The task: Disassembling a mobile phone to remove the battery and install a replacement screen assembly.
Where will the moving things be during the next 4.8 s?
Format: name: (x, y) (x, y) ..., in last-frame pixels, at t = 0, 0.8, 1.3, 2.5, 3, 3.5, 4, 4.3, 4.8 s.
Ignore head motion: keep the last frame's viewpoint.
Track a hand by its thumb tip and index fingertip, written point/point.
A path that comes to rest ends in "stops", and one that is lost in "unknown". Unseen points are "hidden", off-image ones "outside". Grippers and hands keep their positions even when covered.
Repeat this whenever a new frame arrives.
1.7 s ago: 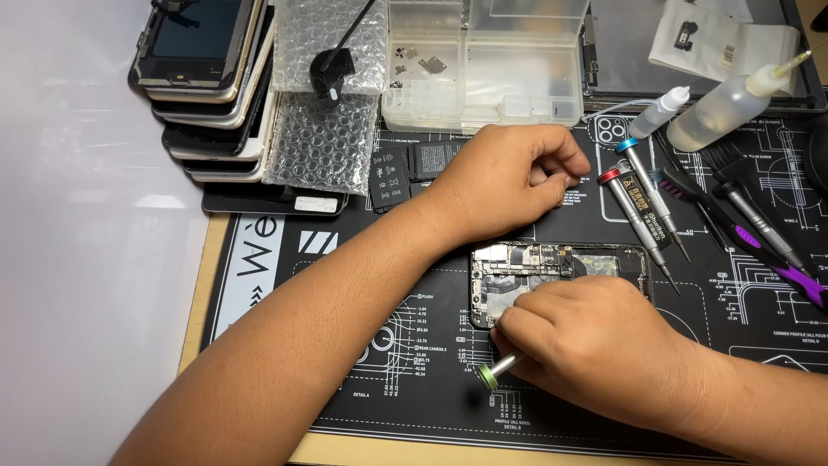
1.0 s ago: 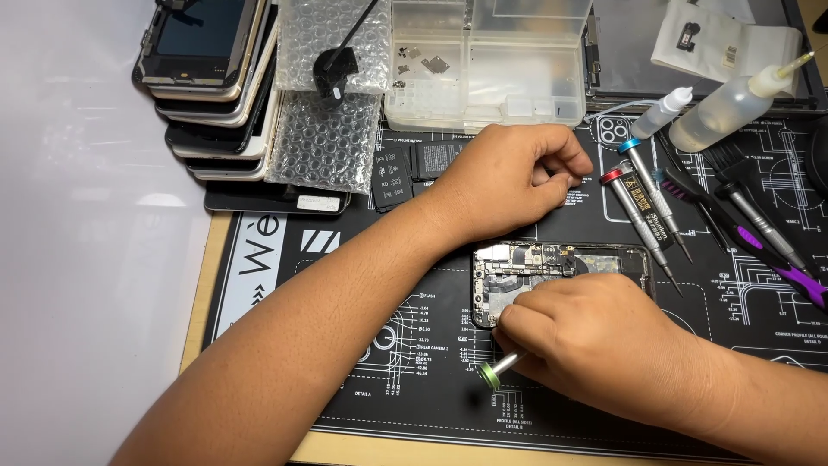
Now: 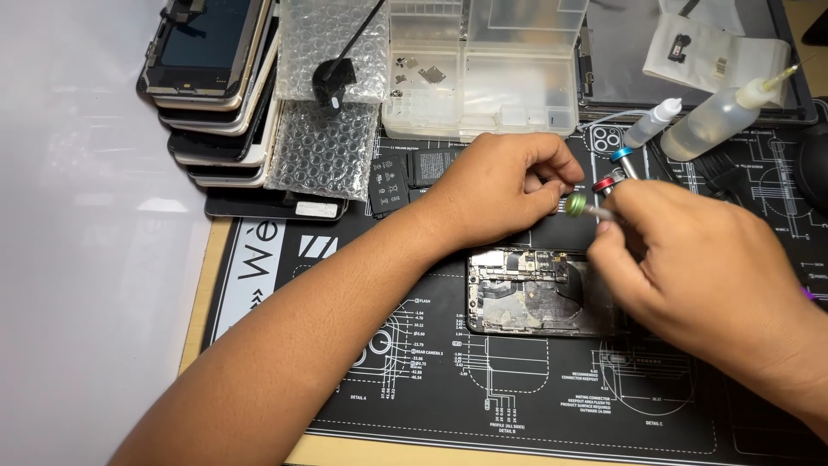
green-capped screwdriver: (613, 216) (622, 215) stops
red-capped screwdriver: (612, 195) (612, 195) (612, 195) (631, 202) (649, 165) (648, 161) (631, 127) (605, 135) (647, 131)
left hand: (555, 190)/(575, 184) (563, 195)/(582, 188) (540, 208)/(551, 204) (507, 242)/(521, 250) (508, 206)/(508, 219) (506, 215)/(507, 222) (514, 218)/(505, 221) (516, 218)/(508, 222) (523, 198)/(520, 197)
right hand: (605, 232)/(639, 246) (624, 231)/(646, 221) (635, 226)/(641, 196) (646, 206)/(686, 226) (661, 176)/(681, 188) (679, 152)/(674, 151) (637, 111)/(641, 102) (607, 119)/(607, 110) (655, 124)/(674, 80)

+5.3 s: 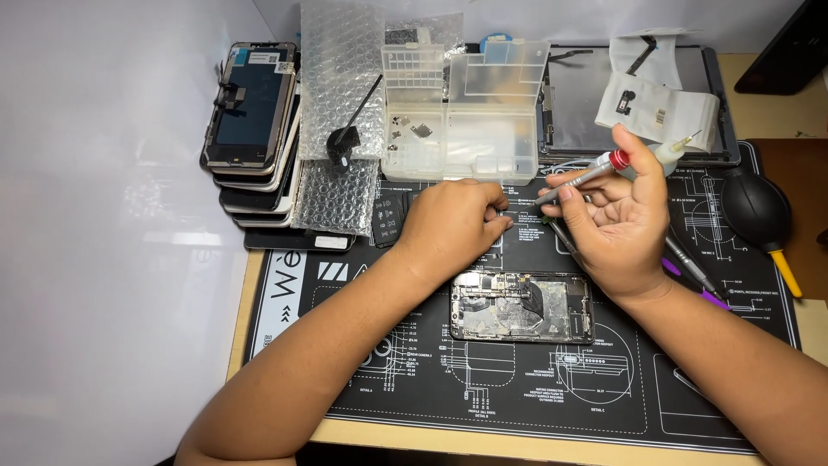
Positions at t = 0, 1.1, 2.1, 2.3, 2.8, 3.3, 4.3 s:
red-capped screwdriver: (573, 184) (567, 185) (566, 186) (566, 187) (589, 223) (608, 235) (578, 248)
left hand: (508, 221)/(502, 208) (509, 223)/(500, 222) (509, 222)/(495, 225) (509, 222)/(497, 224) (502, 233)/(498, 222) (502, 356)/(504, 258) (497, 323)/(498, 265)
right hand: (565, 193)/(617, 134) (560, 193)/(604, 139) (558, 194)/(601, 140) (558, 193)/(602, 139) (574, 228)/(644, 199) (594, 243)/(675, 213) (569, 252)/(610, 224)

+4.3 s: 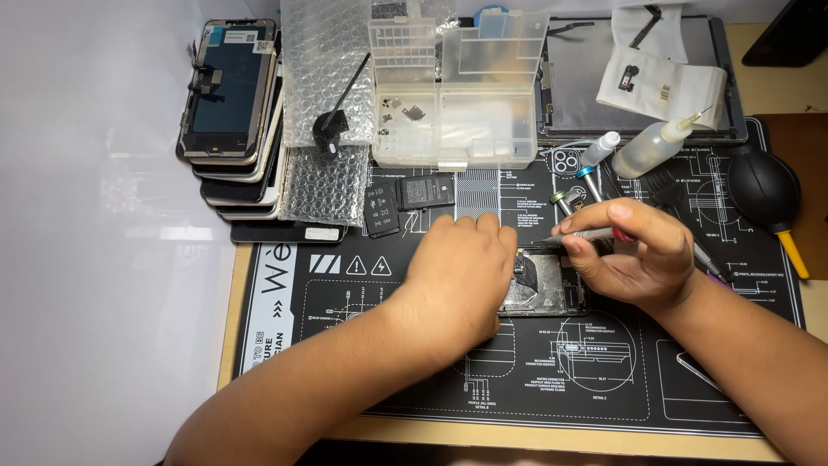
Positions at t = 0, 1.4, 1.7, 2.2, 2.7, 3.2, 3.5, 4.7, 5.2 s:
red-capped screwdriver: (581, 237) (565, 224) (565, 223) (561, 225) (556, 228) (544, 239) (544, 237) (539, 236) (537, 236)
left hand: (496, 314)/(496, 254) (514, 341)/(522, 276) (512, 338)/(523, 275) (510, 343)/(517, 276) (513, 338)/(517, 276) stops
right hand: (571, 240)/(615, 211) (553, 233)/(588, 186) (551, 232)/(585, 186) (550, 234)/(579, 189) (545, 239)/(576, 198) (529, 243)/(550, 213) (533, 241)/(550, 210) (538, 243)/(542, 209) (535, 246)/(542, 211)

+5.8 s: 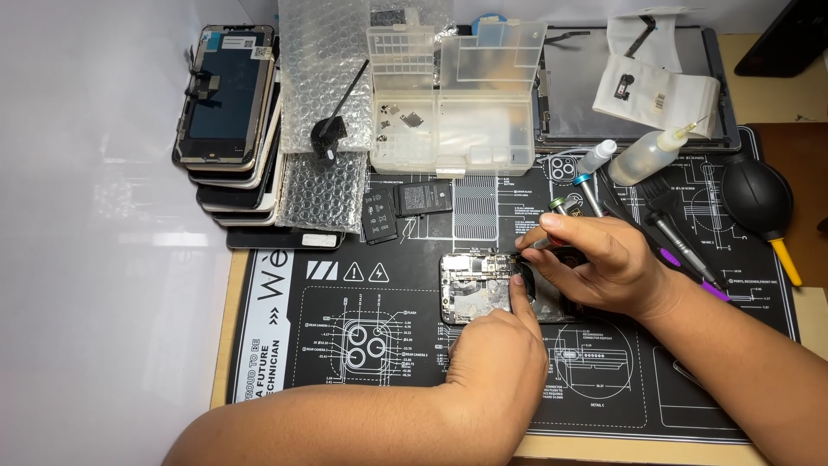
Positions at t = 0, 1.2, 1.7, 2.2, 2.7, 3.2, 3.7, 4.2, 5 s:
red-capped screwdriver: (537, 246) (540, 241) (540, 244) (544, 247) (573, 232) (551, 226) (550, 226) (553, 224) (559, 214)
black L-shaped phone battery: (397, 205) (397, 205) (397, 205) (397, 205) (441, 197) (444, 195) (444, 197) (446, 221) (483, 221)
left hand: (510, 349)/(517, 284) (507, 348)/(515, 284) (505, 354)/(514, 285) (514, 334)/(507, 320) (419, 221)/(407, 217) (425, 215)/(416, 188) (423, 201)/(413, 188) (420, 210)/(413, 203) (477, 207)/(473, 202)
right hand: (532, 257)/(545, 221) (539, 251)/(552, 212) (541, 255)/(551, 219) (541, 255)/(561, 221) (545, 220)/(545, 206) (546, 219)/(546, 219) (546, 220)/(546, 218) (545, 219)/(545, 215) (539, 219)/(548, 197)

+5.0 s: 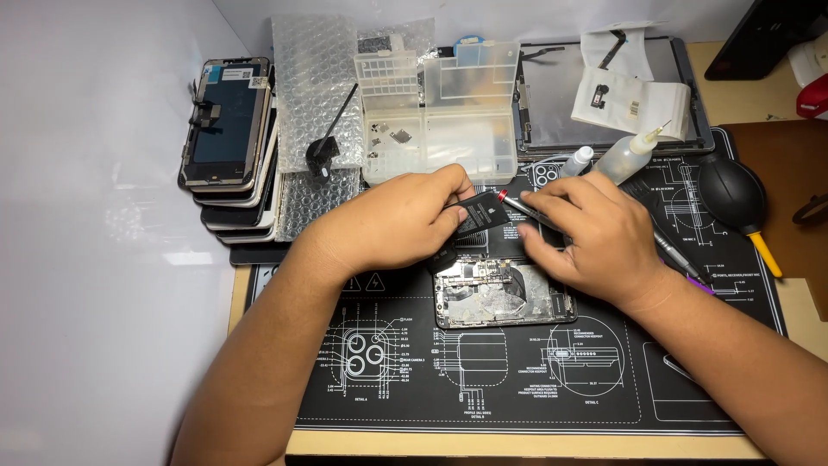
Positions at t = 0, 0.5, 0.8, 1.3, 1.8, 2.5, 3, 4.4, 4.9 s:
black L-shaped phone battery: (463, 225) (506, 220) (512, 212) (519, 211) (522, 217) (518, 221) (522, 219) (507, 299) (504, 297)
left hand: (460, 213)/(457, 210) (494, 211)/(502, 199) (494, 199)/(500, 184) (500, 214)/(495, 195) (516, 218)/(509, 200) (511, 232)/(509, 203) (515, 233)/(516, 162) (470, 300)/(476, 292) (465, 294)/(483, 283)
right hand: (522, 223)/(529, 202) (499, 249)/(521, 248) (527, 225)/(532, 236) (551, 217)/(543, 226) (550, 218)/(545, 230) (545, 224)/(542, 234) (549, 224)/(543, 225) (519, 299)/(514, 298) (524, 289)/(507, 277)

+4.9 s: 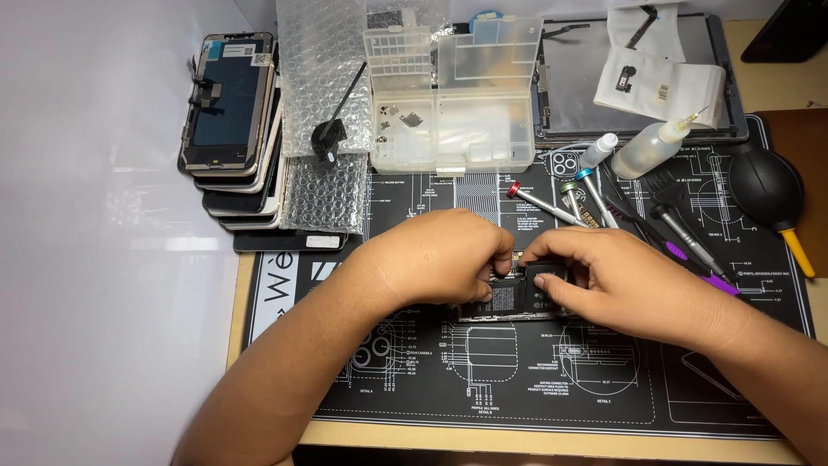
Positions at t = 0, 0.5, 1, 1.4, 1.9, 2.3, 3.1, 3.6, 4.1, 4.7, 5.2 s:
left hand: (477, 288)/(496, 277) (477, 287)/(494, 263) (460, 327)/(456, 278) (455, 282)/(468, 287) (460, 306)/(461, 288) (472, 327)/(459, 286) (477, 325)/(462, 291) (485, 326)/(467, 286) (479, 314)/(471, 280) stops
right hand: (540, 285)/(521, 272) (538, 279)/(526, 257) (537, 278)/(524, 258) (541, 280)/(528, 260) (538, 281)/(525, 257) (529, 320)/(516, 257) (542, 330)/(521, 257) (544, 326)/(522, 258) (528, 316)/(513, 268) (517, 321)/(498, 269) (516, 320)/(500, 271)

